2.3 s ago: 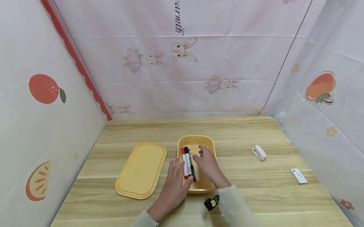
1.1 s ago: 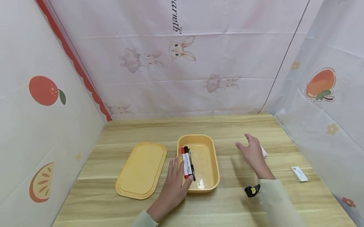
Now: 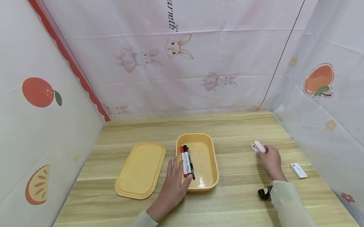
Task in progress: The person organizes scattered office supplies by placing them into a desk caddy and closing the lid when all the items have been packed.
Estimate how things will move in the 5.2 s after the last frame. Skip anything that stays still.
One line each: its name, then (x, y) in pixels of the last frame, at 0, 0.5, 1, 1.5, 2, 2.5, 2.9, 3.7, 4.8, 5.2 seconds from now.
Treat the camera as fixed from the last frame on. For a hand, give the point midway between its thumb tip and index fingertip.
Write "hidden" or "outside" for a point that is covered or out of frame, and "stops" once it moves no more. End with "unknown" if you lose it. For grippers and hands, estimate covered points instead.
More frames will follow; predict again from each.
small pink stapler: (259, 148) (259, 147) (255, 146) (245, 139) (227, 139) (207, 145) (198, 150) (195, 156) stops
right hand: (259, 149) (257, 149) (253, 147) (244, 141) (226, 140) (205, 147) (195, 152) (193, 158) (193, 158) (193, 150)

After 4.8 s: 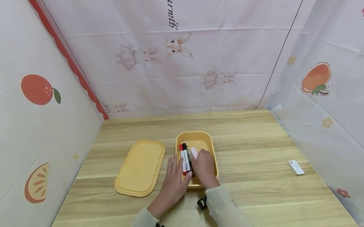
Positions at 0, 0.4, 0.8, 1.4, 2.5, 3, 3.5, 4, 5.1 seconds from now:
small white staple box: (296, 167) (296, 167) (296, 167) (296, 167) (296, 167) (296, 167) (296, 167) (295, 165) (271, 143)
right hand: (193, 156) (192, 148) (202, 139) (236, 138) (294, 163) (297, 169) (295, 170) (295, 168) (269, 144)

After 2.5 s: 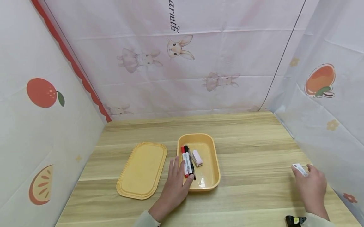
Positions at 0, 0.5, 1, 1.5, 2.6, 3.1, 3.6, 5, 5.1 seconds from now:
small white staple box: (300, 170) (300, 170) (301, 170) (299, 169) (274, 146) (251, 138) (228, 137) (201, 150) (201, 151)
right hand: (298, 166) (302, 172) (300, 173) (299, 171) (272, 147) (251, 140) (227, 138) (200, 153) (199, 154)

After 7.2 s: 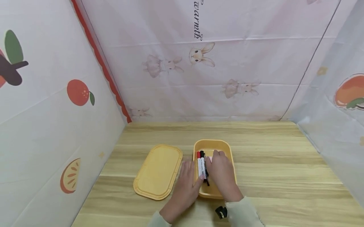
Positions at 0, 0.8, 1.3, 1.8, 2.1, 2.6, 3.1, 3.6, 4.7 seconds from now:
yellow plastic lid: (159, 172) (159, 172) (159, 172) (159, 171) (159, 171) (160, 170) (160, 168) (156, 164) (189, 155)
left hand: (195, 167) (151, 156) (143, 161) (142, 165) (141, 163) (142, 162) (141, 162) (135, 160) (164, 152)
right hand: (209, 155) (168, 169) (172, 171) (172, 170) (172, 169) (171, 167) (174, 163) (171, 158) (207, 151)

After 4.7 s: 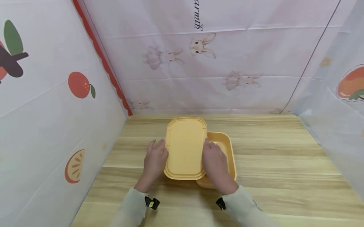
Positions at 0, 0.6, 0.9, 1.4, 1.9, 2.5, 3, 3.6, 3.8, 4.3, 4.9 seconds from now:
yellow plastic lid: (186, 148) (211, 147) (213, 147) (214, 147) (213, 146) (212, 146) (211, 145) (212, 144) (212, 144) (210, 142) (216, 137)
left hand: (163, 144) (187, 143) (189, 143) (195, 135) (219, 122) (227, 124) (228, 128) (226, 130) (225, 130) (222, 126) (221, 120)
right hand: (205, 144) (229, 148) (232, 150) (233, 150) (231, 144) (228, 145) (228, 144) (228, 144) (227, 143) (225, 141) (233, 134)

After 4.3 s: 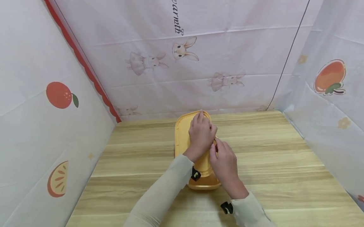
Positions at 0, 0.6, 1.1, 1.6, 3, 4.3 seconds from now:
yellow plastic lid: (195, 144) (199, 139) (199, 138) (198, 137) (199, 139) (199, 150)
left hand: (207, 127) (204, 122) (195, 121) (191, 121) (180, 123) (179, 137)
right hand: (210, 142) (218, 134) (221, 135) (212, 143) (217, 142) (211, 153)

